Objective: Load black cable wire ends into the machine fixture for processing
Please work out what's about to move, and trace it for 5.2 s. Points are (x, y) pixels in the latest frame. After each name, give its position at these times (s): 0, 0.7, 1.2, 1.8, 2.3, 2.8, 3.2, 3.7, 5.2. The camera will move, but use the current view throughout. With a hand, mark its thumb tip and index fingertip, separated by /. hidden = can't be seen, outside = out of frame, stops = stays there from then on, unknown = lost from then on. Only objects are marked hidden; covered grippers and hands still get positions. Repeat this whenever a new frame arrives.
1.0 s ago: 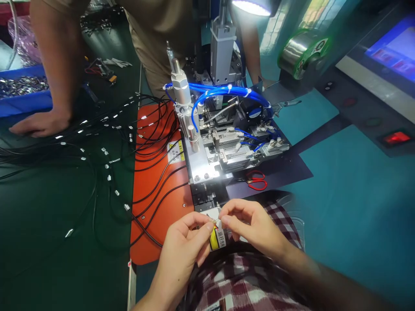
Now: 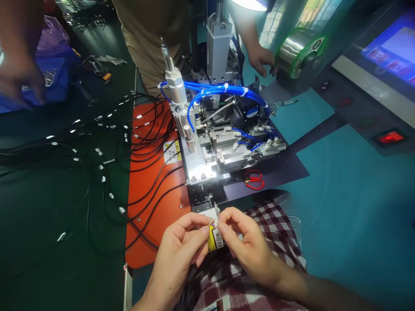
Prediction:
black cable with colored wire ends: (213, 225) (217, 231) (218, 230) (214, 223) (214, 221) (215, 231) (219, 243) (213, 228) (212, 228)
left hand: (211, 225)/(213, 227) (224, 235)/(219, 234) (220, 229)/(217, 234) (213, 224)/(210, 224) (211, 222)/(210, 223) (216, 231)/(214, 231) (221, 239)/(219, 243) (212, 225)/(210, 232) (216, 224)/(211, 232)
right hand: (219, 223)/(221, 232) (222, 223)/(226, 230) (220, 221)/(225, 229) (218, 219)/(222, 227) (217, 215)/(221, 224) (214, 225)/(219, 228) (215, 237)/(221, 239) (217, 226)/(218, 228) (218, 227)/(220, 230)

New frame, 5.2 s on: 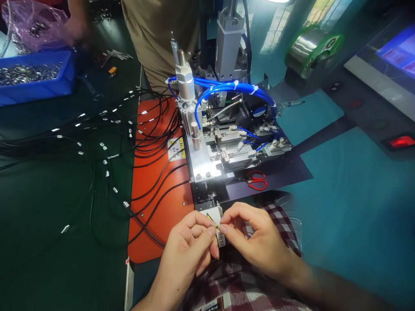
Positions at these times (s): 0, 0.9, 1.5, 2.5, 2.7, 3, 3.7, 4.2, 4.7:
left hand: (221, 222)/(215, 230) (220, 224)/(215, 231) (220, 226)/(217, 229) (213, 218)/(210, 223) (213, 218)/(212, 224) (216, 220)/(213, 229) (221, 224)/(217, 229) stops
right hand: (222, 226)/(224, 228) (222, 229)/(224, 237) (224, 224)/(227, 230) (220, 224)/(220, 231) (219, 226)/(219, 234) (222, 216)/(222, 221) (223, 223)/(226, 230) (220, 218)/(225, 227) (221, 224)/(225, 229)

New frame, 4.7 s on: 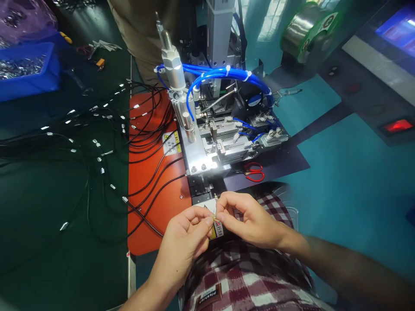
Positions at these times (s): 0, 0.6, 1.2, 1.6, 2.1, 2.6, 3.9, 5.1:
black cable with colored wire ends: (215, 218) (215, 216) (214, 216) (214, 212) (211, 186) stops
left hand: (215, 216)/(214, 220) (219, 216)/(214, 222) (217, 216)/(214, 220) (218, 211)/(214, 217) (197, 195)/(209, 188) (192, 200)/(208, 186) (195, 199)/(208, 186) (198, 196)/(209, 186)
right hand: (217, 214)/(221, 219) (218, 213)/(222, 220) (215, 215)/(216, 218) (216, 209)/(219, 219) (213, 181)/(218, 189) (210, 181)/(215, 190) (210, 180)/(215, 190) (216, 183)/(216, 186)

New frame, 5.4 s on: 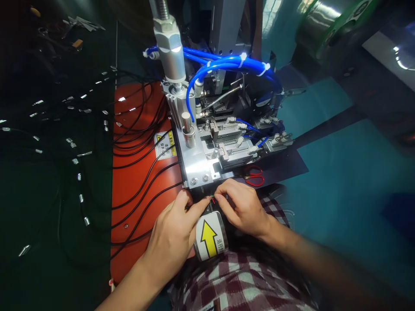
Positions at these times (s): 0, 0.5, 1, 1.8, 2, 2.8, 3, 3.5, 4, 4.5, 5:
black cable with colored wire ends: (211, 198) (212, 198) (212, 198) (212, 197) (212, 204) (213, 226) (211, 229) (221, 232) stops
left hand: (198, 211)/(209, 197) (198, 212)/(210, 197) (196, 211)/(209, 198) (195, 213)/(209, 198) (203, 224)/(206, 203) (214, 222)/(213, 229) (215, 224)/(213, 231) (220, 230)/(217, 236) (221, 229)/(217, 235) (225, 230)/(218, 235) (225, 232)/(219, 236)
right hand: (219, 196)/(217, 200) (214, 192)/(219, 201) (213, 190)/(219, 202) (216, 194)/(218, 201) (219, 204)/(222, 211) (213, 232)/(219, 239) (212, 239)/(215, 244) (224, 227)/(225, 231) (229, 231)/(226, 235) (231, 227)/(232, 234) (227, 226)/(230, 232)

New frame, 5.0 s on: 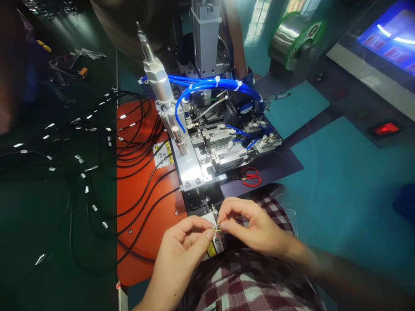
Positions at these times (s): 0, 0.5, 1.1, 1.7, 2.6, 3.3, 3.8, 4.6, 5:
black cable with colored wire ends: (216, 229) (217, 231) (217, 232) (215, 231) (217, 232) (210, 226) (210, 220) (212, 220) (211, 201)
left hand: (217, 229)/(214, 234) (216, 231)/(214, 233) (217, 230)/(213, 236) (217, 229)/(212, 236) (215, 226)/(211, 234) (210, 223)/(207, 231) (210, 219)/(209, 228) (214, 220)/(210, 221) (196, 213)/(208, 207)
right hand: (221, 224)/(223, 229) (218, 227)/(220, 231) (221, 218)/(222, 224) (225, 224)/(218, 229) (229, 225)/(222, 230) (213, 226)/(215, 230) (212, 220)/(211, 220) (212, 214)/(219, 222) (211, 197)/(216, 201)

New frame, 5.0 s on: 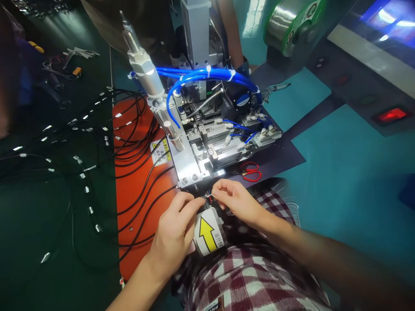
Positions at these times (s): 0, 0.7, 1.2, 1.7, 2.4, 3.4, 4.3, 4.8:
left hand: (194, 209)/(206, 203) (191, 213)/(203, 197) (189, 217)/(203, 198) (192, 216)/(204, 197) (193, 215)/(204, 198) (192, 215)/(204, 199) (192, 209)/(203, 198) (194, 210)/(203, 200)

